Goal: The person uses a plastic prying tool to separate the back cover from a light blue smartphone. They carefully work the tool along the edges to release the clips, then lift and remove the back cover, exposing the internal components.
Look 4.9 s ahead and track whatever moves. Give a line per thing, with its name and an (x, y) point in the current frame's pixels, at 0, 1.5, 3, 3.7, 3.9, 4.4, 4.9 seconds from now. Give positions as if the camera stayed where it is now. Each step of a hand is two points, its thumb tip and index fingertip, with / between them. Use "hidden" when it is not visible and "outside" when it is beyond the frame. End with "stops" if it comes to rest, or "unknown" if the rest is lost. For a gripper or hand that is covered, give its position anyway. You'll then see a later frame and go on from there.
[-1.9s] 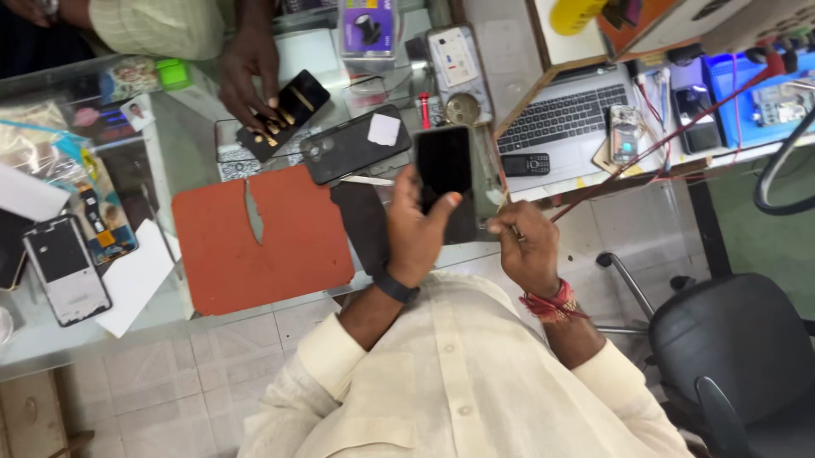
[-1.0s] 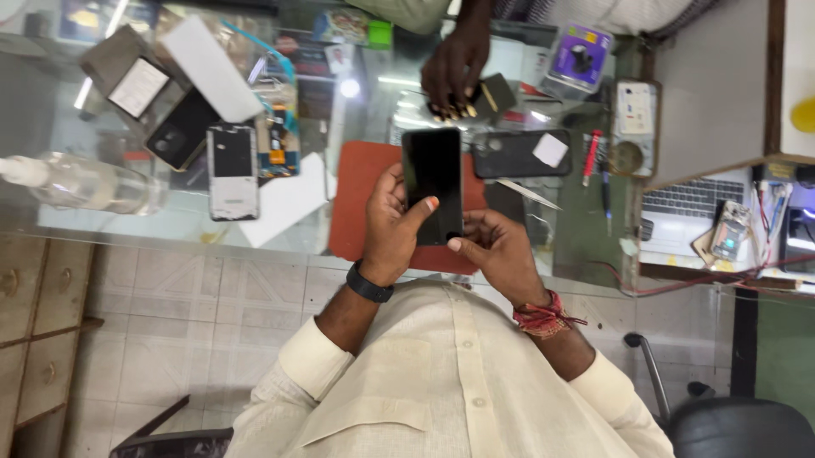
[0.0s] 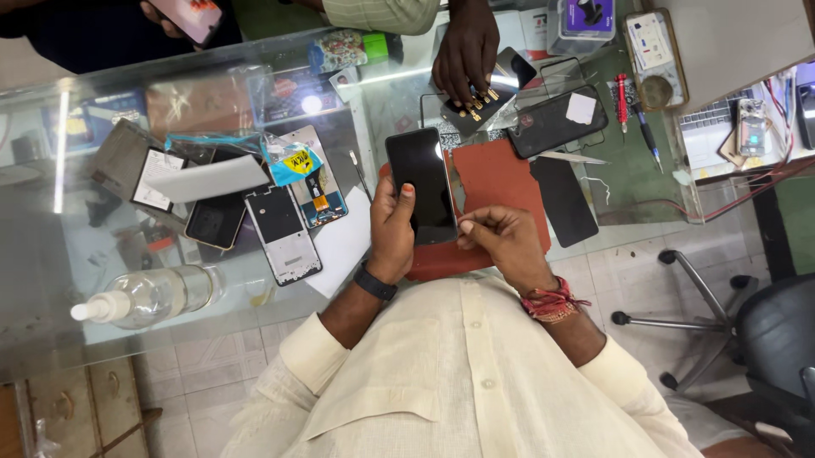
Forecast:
light blue smartphone: (423, 186) (431, 179) (435, 192) (417, 180) (405, 190) (391, 204) (382, 204)
small SIM tray: hidden hidden (468, 218) (497, 189) (536, 137) (537, 89) (555, 109)
left hand: (407, 184)/(415, 176) (441, 191)/(422, 163) (446, 198)/(432, 180) (429, 188)/(412, 166) (414, 198)/(399, 176) (394, 208)/(385, 191) (387, 208)/(377, 190)
right hand: (466, 225)/(460, 224) (463, 219)/(460, 218) (466, 226)/(461, 222) (497, 199)/(491, 196) (539, 147)/(536, 142) (543, 92)/(534, 89) (603, 106)/(601, 105)

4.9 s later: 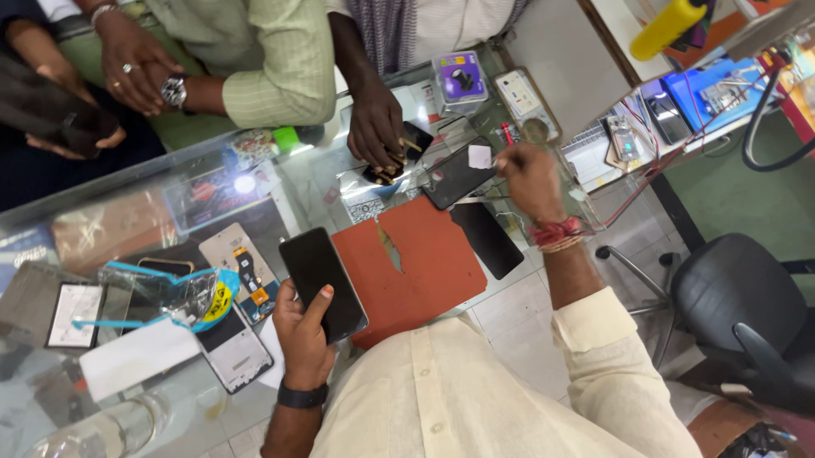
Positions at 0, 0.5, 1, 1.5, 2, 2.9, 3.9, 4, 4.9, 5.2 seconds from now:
light blue smartphone: (323, 285) (329, 283) (334, 282) (325, 283) (316, 268) (315, 263) (376, 275) (383, 276) (378, 298) (386, 303)
black phone case with white label: (460, 173) (471, 185) (468, 201) (471, 200) (511, 189) stops
small SIM tray: (453, 176) (470, 187) (485, 197) (521, 197) stops
left hand: (328, 288)/(315, 272) (334, 285)/(322, 269) (339, 284)/(326, 269) (326, 288)/(318, 268) (261, 268)/(343, 225) (303, 254)/(302, 245) (359, 271)/(355, 233) (362, 284)/(360, 229) (358, 309)/(376, 226) (380, 318)/(396, 229)
right hand: (499, 156)/(498, 155) (479, 190)/(478, 190) (491, 199)/(488, 192) (486, 230)/(494, 177) (529, 221)/(552, 190) (463, 248)/(470, 240) (450, 290)/(443, 255) (465, 270)/(461, 244) (450, 247)/(453, 241) (408, 232)/(407, 225)

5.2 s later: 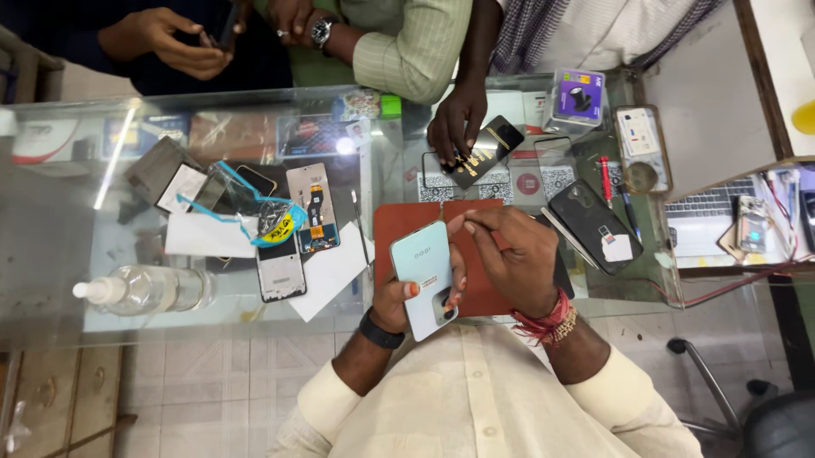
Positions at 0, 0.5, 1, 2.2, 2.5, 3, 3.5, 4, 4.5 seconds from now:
light blue smartphone: (425, 279) (435, 289) (380, 264) (473, 258) (484, 247) (393, 254) (438, 243) (424, 261) (407, 274)
left hand: (414, 287)/(461, 218) (427, 302)/(463, 222) (333, 244)/(388, 205) (460, 263)/(442, 246) (418, 255)/(399, 238) (442, 408)/(435, 422) (402, 270)/(391, 250) (414, 267)/(419, 251) (414, 281)/(412, 284)
right hand: (470, 221)/(472, 213) (503, 219)/(498, 220) (602, 258)/(623, 248) (478, 305)/(505, 245) (477, 279)/(501, 234) (404, 288)/(408, 230) (442, 281)/(462, 218) (596, 244)/(613, 230) (652, 245)/(714, 223)

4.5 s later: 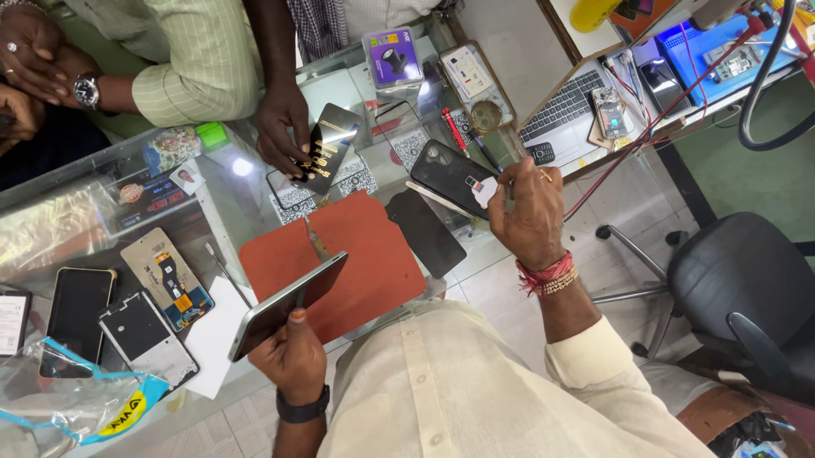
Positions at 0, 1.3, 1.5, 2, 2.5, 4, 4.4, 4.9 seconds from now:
light blue smartphone: (289, 305) (239, 301) (233, 307) (236, 315) (313, 289) (298, 262) (304, 259) (345, 270)
black Super X plastic card: (427, 233) (427, 233) (427, 233) (427, 233) (421, 236) (462, 233) (400, 266) (380, 236)
black phone case with white label: (456, 178) (453, 182) (417, 228) (435, 214) (440, 197) stops
left hand: (297, 310)/(300, 312) (236, 308)/(231, 302) (229, 315)/(222, 307) (230, 321)/(229, 315) (311, 302)/(300, 283) (276, 254)/(295, 225) (268, 242)/(291, 230) (277, 263)/(323, 231)
right hand: (500, 183)/(529, 149) (487, 176)/(492, 175) (454, 220)/(457, 219) (467, 209)/(472, 210) (435, 228)/(443, 211) (495, 249)/(502, 240) (427, 278)/(432, 267) (358, 245)/(360, 235)

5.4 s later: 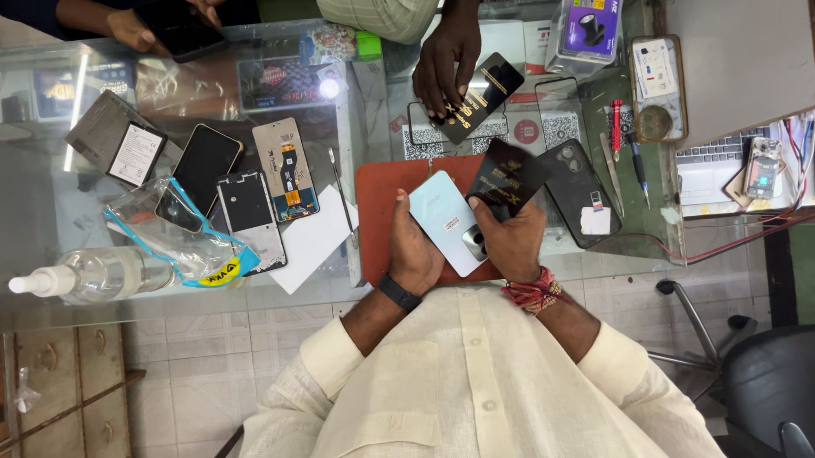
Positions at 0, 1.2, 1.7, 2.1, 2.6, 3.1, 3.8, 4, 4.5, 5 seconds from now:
light blue smartphone: (450, 223) (406, 217) (385, 213) (382, 217) (403, 209) (413, 223) (413, 225) (425, 222) (438, 236) (434, 221)
black Super X plastic card: (507, 179) (575, 184) (568, 194) (557, 199) (551, 201) (506, 197) (538, 170) (535, 161) (477, 179) (499, 198)
left hand: (397, 192)/(439, 183) (336, 193)/(407, 167) (308, 195)/(376, 167) (309, 195)/(366, 169) (351, 182)/(359, 182) (370, 204)/(373, 195) (347, 250)/(360, 206) (384, 257)/(376, 211) (438, 210)/(439, 200) (380, 194)/(424, 187)
right hand: (473, 200)/(476, 202) (510, 198)/(515, 198) (505, 208)/(508, 208) (498, 211)/(501, 211) (493, 219)/(498, 216) (462, 232)/(467, 225) (495, 212)/(490, 206) (497, 209)/(493, 198) (456, 200)/(452, 183) (470, 215)/(472, 204)

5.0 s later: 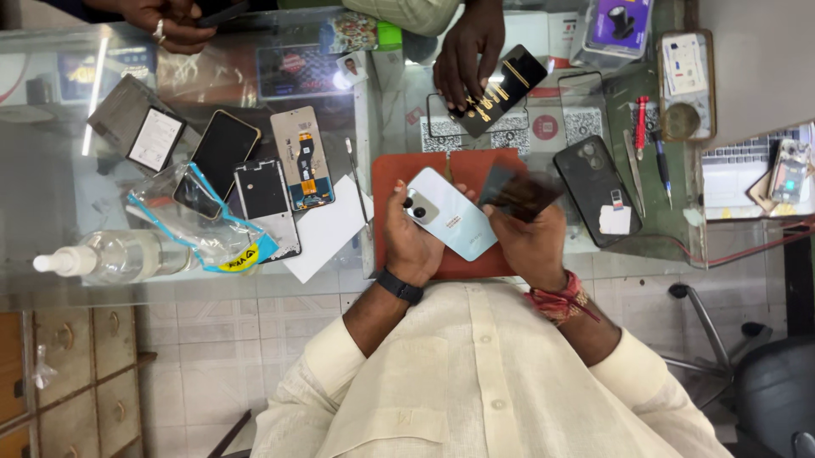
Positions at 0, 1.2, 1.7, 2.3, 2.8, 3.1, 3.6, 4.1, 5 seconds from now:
black Super X plastic card: (518, 192) (460, 202) (458, 193) (481, 162) (489, 165) (499, 181) (505, 197) (480, 154) (506, 208)
left hand: (397, 185)/(442, 179) (404, 189)/(435, 183) (406, 190)/(427, 188) (411, 184)/(434, 184) (411, 180)/(436, 185) (411, 184)/(439, 185) (416, 178)/(433, 191) (418, 182)/(434, 193) (424, 184)/(433, 206)
right hand: (487, 208)/(490, 198) (460, 197)/(471, 198) (461, 196)/(470, 194) (470, 194)/(475, 182) (478, 203)/(480, 189) (489, 218)/(497, 206) (496, 224)/(498, 211) (470, 197)/(472, 184) (499, 244)/(510, 232)

